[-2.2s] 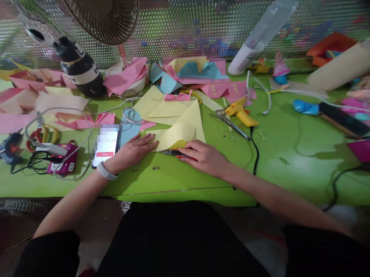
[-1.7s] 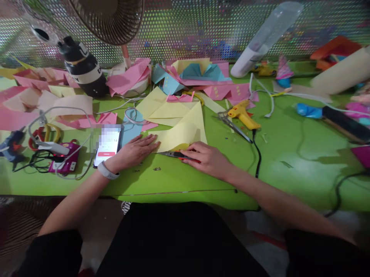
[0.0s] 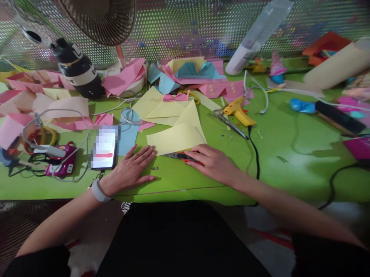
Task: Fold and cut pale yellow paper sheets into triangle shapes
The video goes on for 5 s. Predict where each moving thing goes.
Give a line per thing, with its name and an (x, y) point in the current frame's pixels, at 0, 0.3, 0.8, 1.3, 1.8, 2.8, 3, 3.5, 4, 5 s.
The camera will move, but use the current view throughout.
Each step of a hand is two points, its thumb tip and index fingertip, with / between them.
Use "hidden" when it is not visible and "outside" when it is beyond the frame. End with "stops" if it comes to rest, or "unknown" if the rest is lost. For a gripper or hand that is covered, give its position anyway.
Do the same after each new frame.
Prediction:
orange and black utility knife: (184, 157) (181, 157) (179, 158) (176, 164) (219, 132) (223, 139) stops
pale yellow paper triangle: (185, 133) (186, 134) (185, 133) (182, 138) (179, 139) (179, 152) stops
pale yellow rectangular paper strip: (154, 140) (154, 140) (154, 140) (154, 140) (154, 140) (194, 103) (205, 92) (219, 87) (224, 107) (200, 97)
right hand: (188, 161)/(184, 154) (184, 162)/(180, 154) (182, 163)/(177, 156) (186, 168)/(178, 161) (219, 135)/(219, 130) (202, 105)/(202, 104) (215, 95)/(216, 94) (220, 93)/(217, 91) (192, 121)/(198, 105) (189, 95)/(189, 99)

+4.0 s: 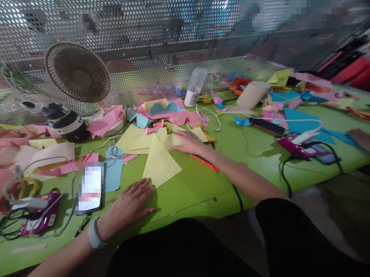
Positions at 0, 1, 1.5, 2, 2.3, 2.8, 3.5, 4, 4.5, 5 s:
pale yellow rectangular paper strip: (186, 137) (165, 135) (141, 142) (147, 144) (147, 146) (143, 155) (143, 149) (134, 140) (132, 138) (132, 142)
red and yellow handled scissors: (168, 127) (168, 127) (168, 127) (168, 127) (168, 127) (168, 127) (157, 127) (153, 131) (156, 134) (156, 134)
small pink folded paper: (153, 129) (152, 131) (151, 132) (153, 128) (149, 130) (139, 131) stops
left hand: (154, 211)/(156, 186) (155, 158)/(153, 145) (129, 139)/(123, 133) (135, 140)/(121, 124) (133, 140)/(119, 122) (137, 159)/(142, 147) (142, 162)/(144, 144) (145, 149)/(143, 134) (142, 149)/(139, 135) (141, 153)/(139, 139)
right hand: (171, 147)/(173, 134) (162, 130)/(164, 132) (155, 133)/(153, 130) (159, 137)/(157, 126) (156, 140)/(151, 127) (158, 138)/(152, 136) (162, 132)/(157, 123) (156, 130)/(154, 126) (174, 119)/(173, 119) (161, 118)/(159, 117)

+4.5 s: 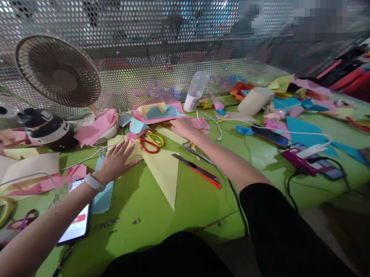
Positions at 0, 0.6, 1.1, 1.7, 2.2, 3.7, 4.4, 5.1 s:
pale yellow paper triangle: (165, 172) (165, 172) (165, 172) (165, 172) (165, 182) (150, 184) (149, 182) (148, 182)
stack of pink, blue and yellow folded papers: (159, 113) (160, 111) (162, 115) (164, 120) stops
left hand: (138, 162)/(134, 145) (136, 167)/(134, 150) (134, 187)/(132, 166) (145, 195)/(149, 176) (147, 188)/(154, 183) (139, 209)/(140, 206) (167, 228)/(160, 196) (169, 237)/(158, 196)
right hand: (173, 127)/(172, 126) (159, 125)/(157, 123) unknown

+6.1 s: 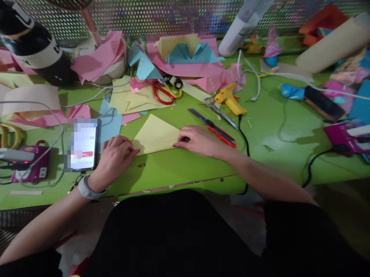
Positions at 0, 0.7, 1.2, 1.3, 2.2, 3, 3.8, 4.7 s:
left hand: (135, 150)/(132, 153) (160, 166)/(163, 145) (168, 173)/(165, 141) (168, 173)/(167, 142) (168, 172)/(167, 142) (168, 171)/(166, 143) (169, 174)/(166, 144) (164, 177)/(155, 145)
right hand: (174, 145)/(179, 146) (174, 144)/(182, 145) (177, 142)/(182, 144) (176, 142)/(182, 143) (177, 144)/(182, 143) (173, 169)/(168, 144) (169, 176)/(165, 146) unknown

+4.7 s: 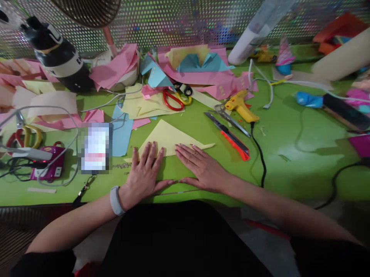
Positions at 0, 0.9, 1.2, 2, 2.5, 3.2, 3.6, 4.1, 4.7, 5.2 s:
pale yellow paper triangle: (165, 138) (165, 135) (166, 135) (166, 137) (167, 140) (174, 136) stops
left hand: (173, 182)/(164, 149) (172, 180)/(168, 149) (173, 181)/(168, 149) (170, 184)/(163, 151) (156, 190)/(147, 156) (156, 179)/(155, 150) (154, 163)/(149, 144) (170, 147)/(160, 149) (159, 146)/(146, 149) (162, 150)/(160, 137)

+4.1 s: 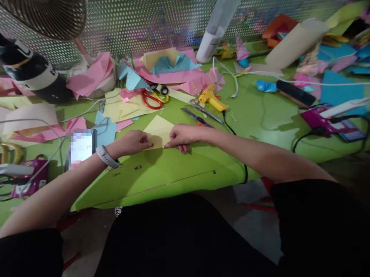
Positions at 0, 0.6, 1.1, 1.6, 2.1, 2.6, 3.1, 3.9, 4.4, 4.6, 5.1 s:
left hand: (153, 145)/(145, 149) (143, 145)/(132, 151) (146, 149)/(143, 137) (176, 168)/(162, 140) (169, 179)/(149, 147) (162, 178)/(142, 147) (161, 178)/(142, 145) (154, 178)/(139, 147) (139, 176)/(123, 151) (141, 154)/(131, 143) (170, 147)/(155, 154)
right hand: (161, 151)/(175, 146) (162, 151)/(176, 146) (162, 152)/(176, 147) (162, 151)/(175, 148) (163, 151)/(176, 147) (164, 152)/(178, 146) (193, 142)/(209, 138) (185, 136)/(197, 139) (168, 147)/(182, 150) (168, 146)/(181, 149) (168, 145)/(183, 147)

